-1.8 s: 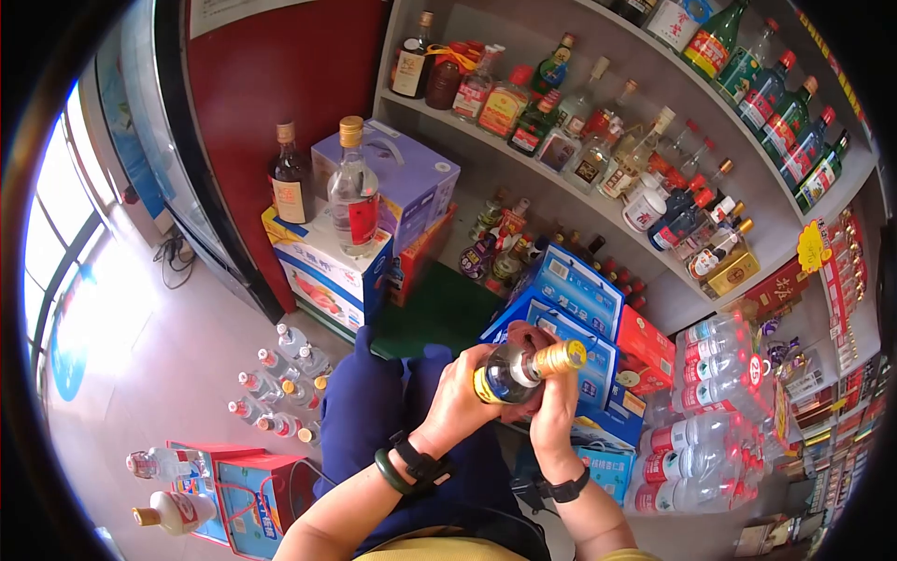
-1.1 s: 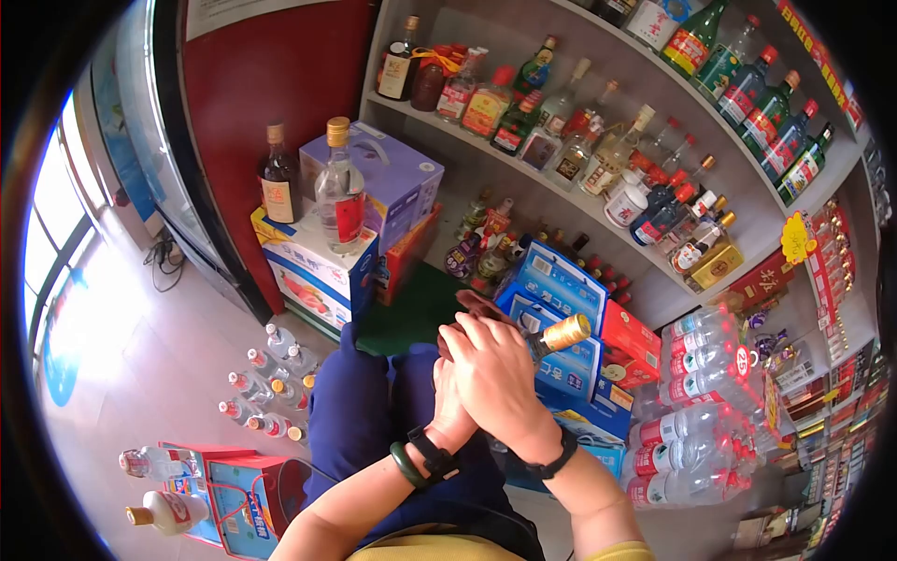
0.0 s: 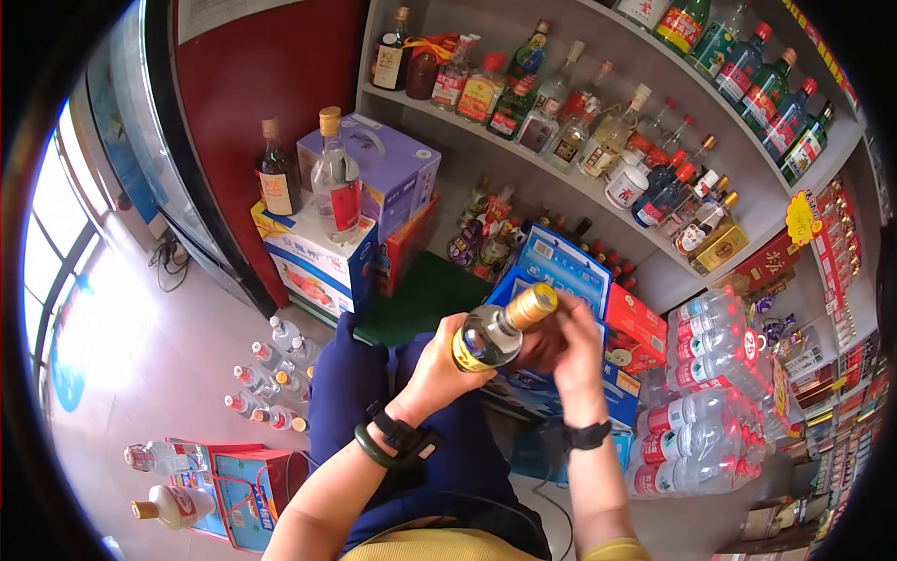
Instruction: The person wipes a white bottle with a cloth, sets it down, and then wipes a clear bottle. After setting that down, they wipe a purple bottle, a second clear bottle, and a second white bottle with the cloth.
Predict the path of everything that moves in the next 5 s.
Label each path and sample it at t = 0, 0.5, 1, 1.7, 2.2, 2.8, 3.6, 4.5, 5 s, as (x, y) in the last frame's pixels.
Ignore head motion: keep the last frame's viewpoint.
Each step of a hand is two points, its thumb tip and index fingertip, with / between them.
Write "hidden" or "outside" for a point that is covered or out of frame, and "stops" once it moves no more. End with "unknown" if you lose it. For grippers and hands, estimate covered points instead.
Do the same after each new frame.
dark red-brown cloth: (544, 341) (452, 350) (494, 296) (496, 309) (470, 317) (515, 345) (503, 345) (490, 344) (473, 364)
clear bottle with gold cap and yellow label: (489, 337) (492, 363) (481, 337) (509, 292) (518, 323) (470, 309) (473, 324) (434, 326) (445, 339)
left hand: (493, 366)/(467, 312) (483, 387)/(484, 358) (504, 368)/(470, 306) (500, 332)/(483, 301) (508, 335)/(497, 294) (490, 346)/(452, 303) (488, 356)/(454, 309) (462, 372)/(418, 296) (456, 322)/(453, 276)
right hand: (560, 313)/(547, 293) (472, 336)/(466, 365) (524, 304)/(500, 297) (469, 337)/(469, 308) (451, 358)/(438, 331) (526, 349)/(522, 333) (510, 302)/(497, 287) (500, 337)/(492, 321) (484, 353)/(478, 332)

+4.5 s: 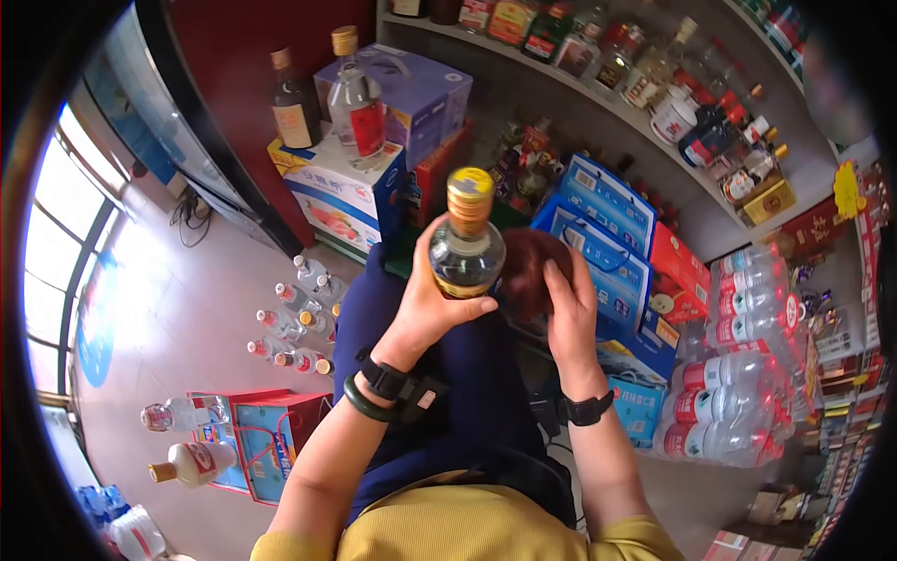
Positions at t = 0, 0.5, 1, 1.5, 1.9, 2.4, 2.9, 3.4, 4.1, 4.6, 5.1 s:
dark red-brown cloth: (530, 275) (497, 296) (500, 300) (485, 298) (468, 307) (461, 305) (500, 303) (538, 300) (523, 324) (506, 315) (601, 286)
clear bottle with gold cap and yellow label: (467, 252) (483, 264) (488, 254) (493, 253) (482, 248) (457, 242) (437, 281) (255, 262) (359, 276) stops
left hand: (498, 305)/(449, 219) (493, 242)/(489, 191) (504, 210)/(479, 175) (491, 212)/(504, 182) (495, 197)/(465, 178) (457, 171)/(450, 144) (477, 277)/(444, 226) (265, 248)/(236, 228) (362, 271)/(349, 260) (360, 286)/(351, 271) (370, 253)/(360, 229)
right hand: (542, 267)/(533, 248) (522, 285)/(516, 262) (517, 295)/(510, 269) (505, 291)/(501, 257) (493, 302)/(496, 269) (488, 299)/(490, 257) (482, 301)/(491, 263) (524, 312)/(522, 275) (518, 305)/(522, 273) (521, 291)/(523, 257) (640, 268)/(642, 233)

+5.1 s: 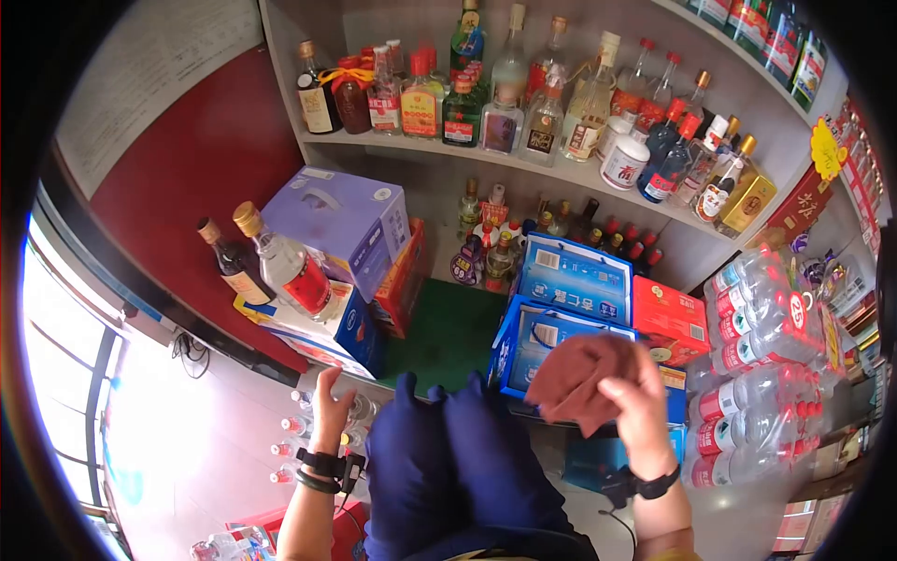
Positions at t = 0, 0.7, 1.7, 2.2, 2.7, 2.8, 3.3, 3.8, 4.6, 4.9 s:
dark red-brown cloth: (580, 380) (577, 366) (577, 366) (577, 366) (577, 366) (577, 366) (563, 355) (472, 410) (529, 378) (491, 344)
clear bottle with gold cap and yellow label: (469, 208) (469, 208) (453, 213) (429, 211) (443, 377) (448, 427) (461, 402) (470, 371) (484, 387) (494, 399)
left hand: (353, 391)/(338, 369) (443, 274)/(439, 259) (466, 279)/(474, 276) (467, 301)/(464, 289) (483, 413)/(424, 343) (491, 436)/(433, 375) (493, 429)/(436, 386) (503, 403)/(481, 371) (516, 415)/(461, 372) (517, 429)/(472, 381)
right hand: (602, 384)/(602, 339) (490, 232)/(483, 218) (462, 203)/(460, 200) (451, 194)/(450, 185) (454, 339)/(452, 296) (459, 418)/(451, 362) (573, 374)/(576, 349) (467, 441)/(502, 386) (519, 381)/(506, 343) (511, 344)/(475, 335)

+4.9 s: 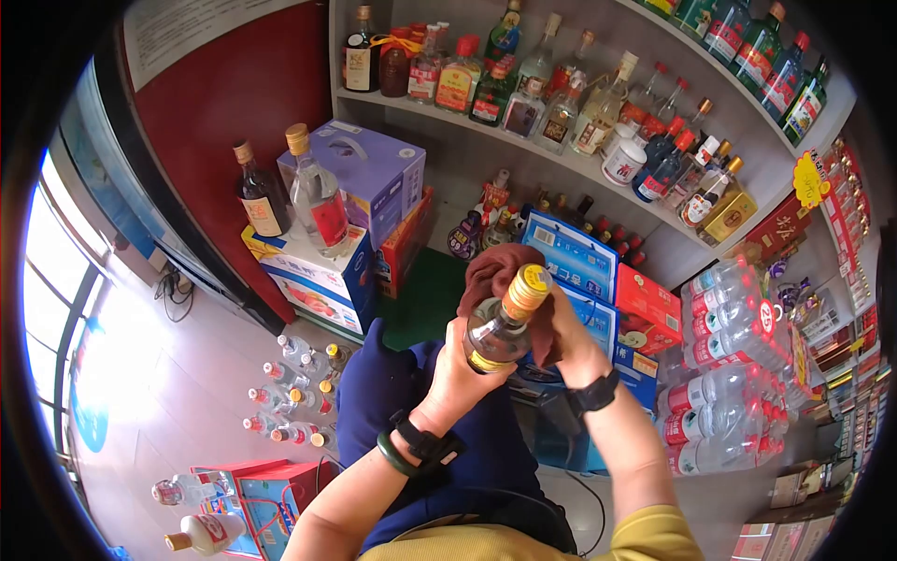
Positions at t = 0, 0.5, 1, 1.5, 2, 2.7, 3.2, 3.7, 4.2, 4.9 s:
dark red-brown cloth: (502, 280) (512, 404) (512, 330) (547, 371) (474, 354) (499, 301) (527, 283) (522, 368) (444, 283) (507, 284)
clear bottle with gold cap and yellow label: (499, 331) (533, 393) (516, 377) (500, 325) (499, 322) (476, 341) (496, 340) (495, 339) (507, 311) (502, 340)
left hand: (515, 365)/(479, 315) (522, 432)/(537, 370) (512, 404)/(505, 350) (514, 360)/(475, 317) (495, 355)/(477, 322) (498, 369)/(457, 322) (503, 371)/(468, 325) (509, 364)/(469, 323) (493, 348)/(479, 315) (504, 378)/(478, 321)
right hand: (528, 270)/(495, 262) (515, 416)/(470, 406) (523, 341)/(504, 320) (544, 374)/(564, 337) (488, 371)/(472, 347) (504, 334)/(494, 283) (548, 254)/(521, 247) (535, 352)/(540, 325) (440, 342)/(421, 308) (550, 294)/(530, 267)

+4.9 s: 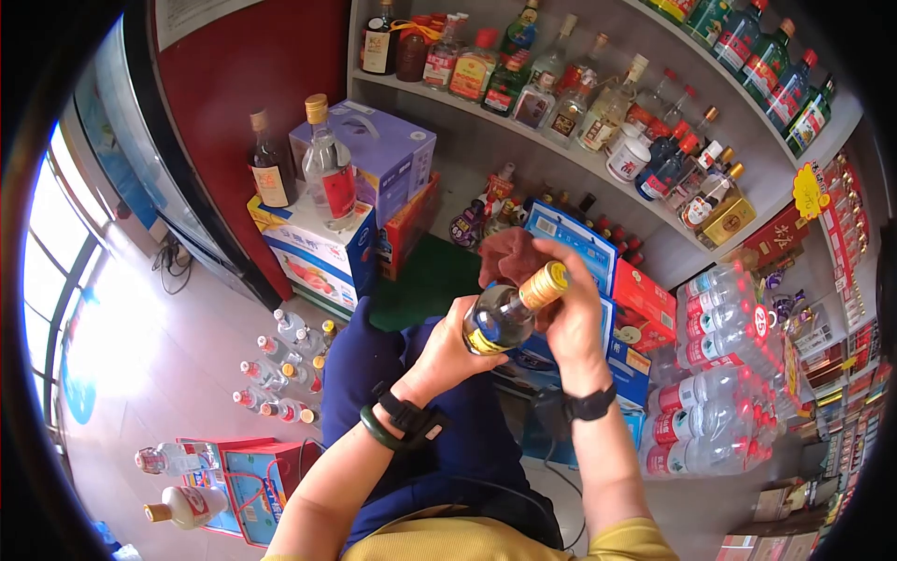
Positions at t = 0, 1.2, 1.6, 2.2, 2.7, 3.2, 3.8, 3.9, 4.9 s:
dark red-brown cloth: (510, 261) (503, 318) (470, 353) (516, 322) (488, 337) (499, 341) (483, 332) (484, 344) (470, 358)
clear bottle with gold cap and yellow label: (502, 317) (469, 282) (430, 282) (463, 318) (436, 329) (469, 354) (452, 361) (447, 348) (451, 353)
left hand: (502, 355)/(480, 297) (479, 314)/(455, 271) (452, 311)/(421, 269) (471, 363)/(446, 295) (465, 358)/(418, 306) (469, 398)/(449, 316) (475, 389)/(422, 324) (466, 381)/(429, 312) (472, 376)/(443, 326)
right hand: (553, 270)/(534, 244) (508, 313)/(517, 279) (476, 350)/(479, 322) (519, 335)/(516, 299) (494, 344)/(489, 313) (508, 353)/(495, 321) (498, 341)/(486, 303) (486, 351)/(467, 322) (470, 348)/(454, 316)

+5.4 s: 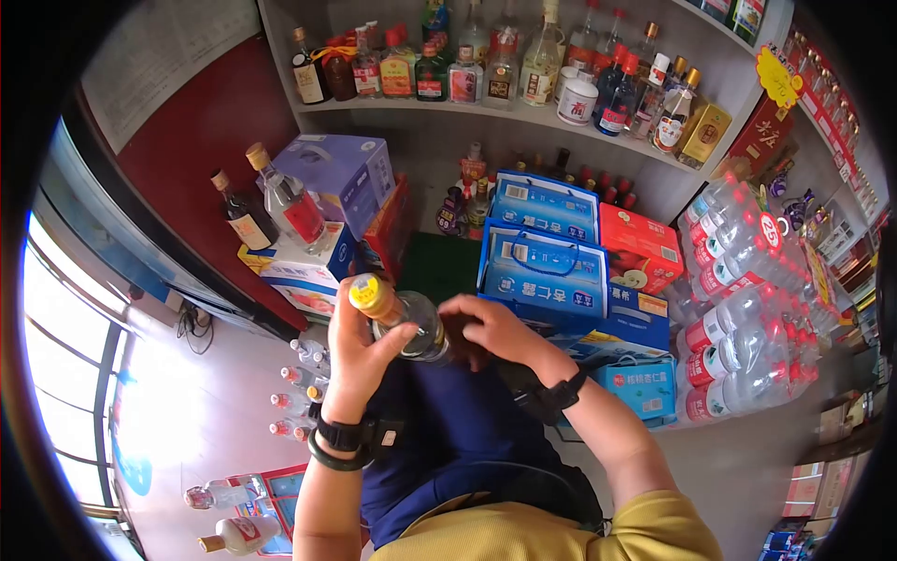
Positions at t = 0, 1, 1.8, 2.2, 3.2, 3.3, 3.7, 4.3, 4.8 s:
dark red-brown cloth: (462, 338) (464, 334) (455, 279) (433, 266) (434, 342) (428, 331) (461, 305) (478, 298) (584, 260)
clear bottle with gold cap and yellow label: (409, 324) (415, 337) (418, 341) (437, 341) (266, 421) (227, 414) (252, 387) (346, 393) (361, 404)
left hand: (410, 328)/(386, 288) (416, 339)/(398, 315) (451, 327)/(425, 294) (461, 329)/(439, 297) (260, 402)/(213, 390) (198, 393)/(169, 382) (226, 376)/(211, 374) (360, 384)/(352, 381) (374, 404)/(366, 401)
right hand: (471, 326)/(441, 308) (473, 327)/(448, 322) (494, 310)/(436, 257) (457, 270)/(423, 249) (417, 312)/(420, 294) (426, 297)/(426, 279) (464, 269)/(462, 248) (487, 265)/(485, 247) (595, 234)/(594, 213)

